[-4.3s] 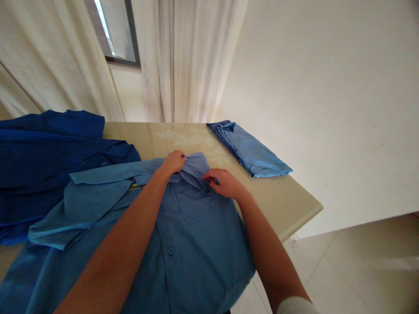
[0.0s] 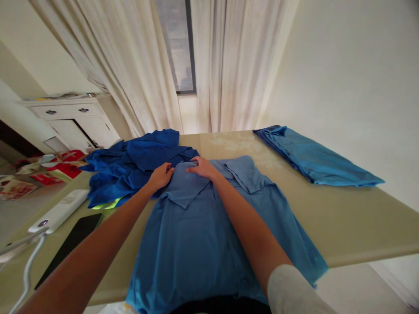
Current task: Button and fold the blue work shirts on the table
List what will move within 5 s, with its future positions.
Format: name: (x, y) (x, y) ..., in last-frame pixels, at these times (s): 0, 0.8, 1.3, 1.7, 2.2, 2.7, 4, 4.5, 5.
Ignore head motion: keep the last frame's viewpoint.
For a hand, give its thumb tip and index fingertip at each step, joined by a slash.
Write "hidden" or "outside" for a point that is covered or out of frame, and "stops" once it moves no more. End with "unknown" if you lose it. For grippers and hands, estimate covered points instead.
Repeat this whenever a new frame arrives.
light blue work shirt: (213, 225) (214, 221) (214, 223) (215, 221) (213, 223) (216, 216) (212, 220) (215, 240) (237, 285)
left hand: (173, 168)/(172, 164) (183, 166)/(180, 160) (185, 172)/(181, 168) (167, 196)/(169, 195) (180, 170)/(174, 170) (183, 154)/(180, 154) unknown
right hand: (189, 168)/(189, 161) (189, 179)/(188, 168) (200, 179)/(196, 171) (201, 177)/(198, 172) (218, 144)/(224, 138) (251, 164)/(256, 168) (346, 281)/(343, 266) (354, 290)/(346, 277) outside

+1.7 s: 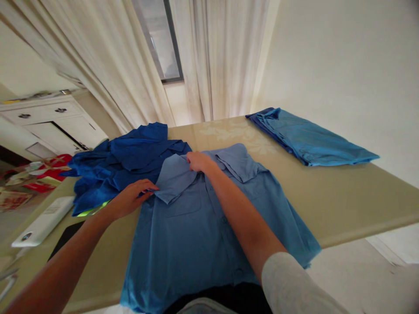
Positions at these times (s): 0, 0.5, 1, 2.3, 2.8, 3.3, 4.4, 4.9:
light blue work shirt: (209, 214) (208, 215) (211, 209) (207, 213) (207, 235) (231, 275) (206, 231) (209, 223)
left hand: (156, 195)/(159, 193) (169, 166)/(163, 166) (170, 148)/(168, 149) unknown
right hand: (192, 171)/(189, 166) (205, 134)/(212, 127) (244, 153)/(249, 156) (338, 260)/(336, 246) (346, 269)/(338, 256) outside (296, 211)/(294, 195) (257, 178)/(254, 174)

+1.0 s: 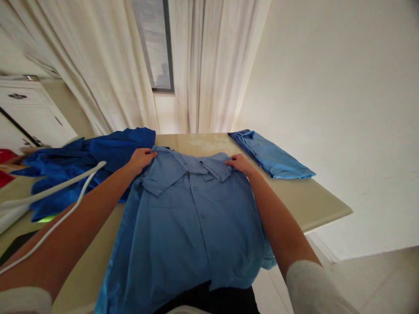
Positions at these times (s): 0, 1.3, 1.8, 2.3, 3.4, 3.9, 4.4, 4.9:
light blue work shirt: (193, 214) (189, 218) (191, 235) (210, 271) (189, 232) (191, 227) (189, 226) (188, 238)
right hand: (225, 164)/(230, 167) (289, 249)/(288, 239) (294, 254)/(290, 246) (393, 279)/(359, 246) (263, 213)/(262, 200) (236, 186)/(233, 183) (236, 179)/(235, 179) (226, 195)/(226, 184)

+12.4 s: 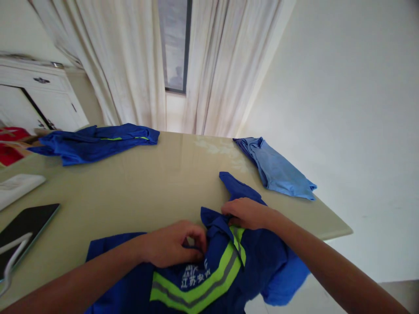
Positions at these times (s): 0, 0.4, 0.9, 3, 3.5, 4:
dark blue work shirt with reflective chest stripe: (219, 270) (210, 210) (204, 205) (195, 193) (195, 197) (197, 204)
right hand: (233, 221)/(230, 217) (237, 162)/(235, 153) (215, 186)/(217, 175) (269, 208)/(264, 199) (295, 220)/(289, 196) (269, 267)/(257, 223)

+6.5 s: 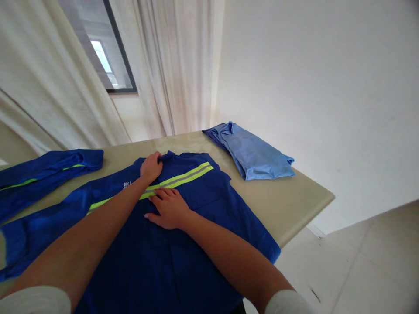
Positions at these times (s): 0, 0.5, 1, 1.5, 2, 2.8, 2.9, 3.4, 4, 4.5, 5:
dark blue work shirt with reflective chest stripe: (160, 240) (160, 242) (160, 230) (165, 233) (169, 228) stops
left hand: (162, 162)/(163, 158) (169, 154)/(166, 157) (148, 181)/(150, 175) (146, 192)/(144, 180) (154, 185)/(156, 179) (162, 171)/(162, 173) (163, 172)/(163, 172) (159, 170)/(161, 172) (157, 169)/(160, 170) (159, 170)/(163, 171) (159, 168)/(163, 168)
right hand: (143, 217)/(150, 200) (143, 215)/(149, 198) (149, 194)/(159, 176) (151, 189)/(153, 184) (171, 192)/(168, 188) (175, 184)/(172, 183) (172, 184)/(172, 183) (163, 175)/(165, 175) (163, 174)/(161, 174) (165, 172)/(165, 173) (164, 171)/(164, 172)

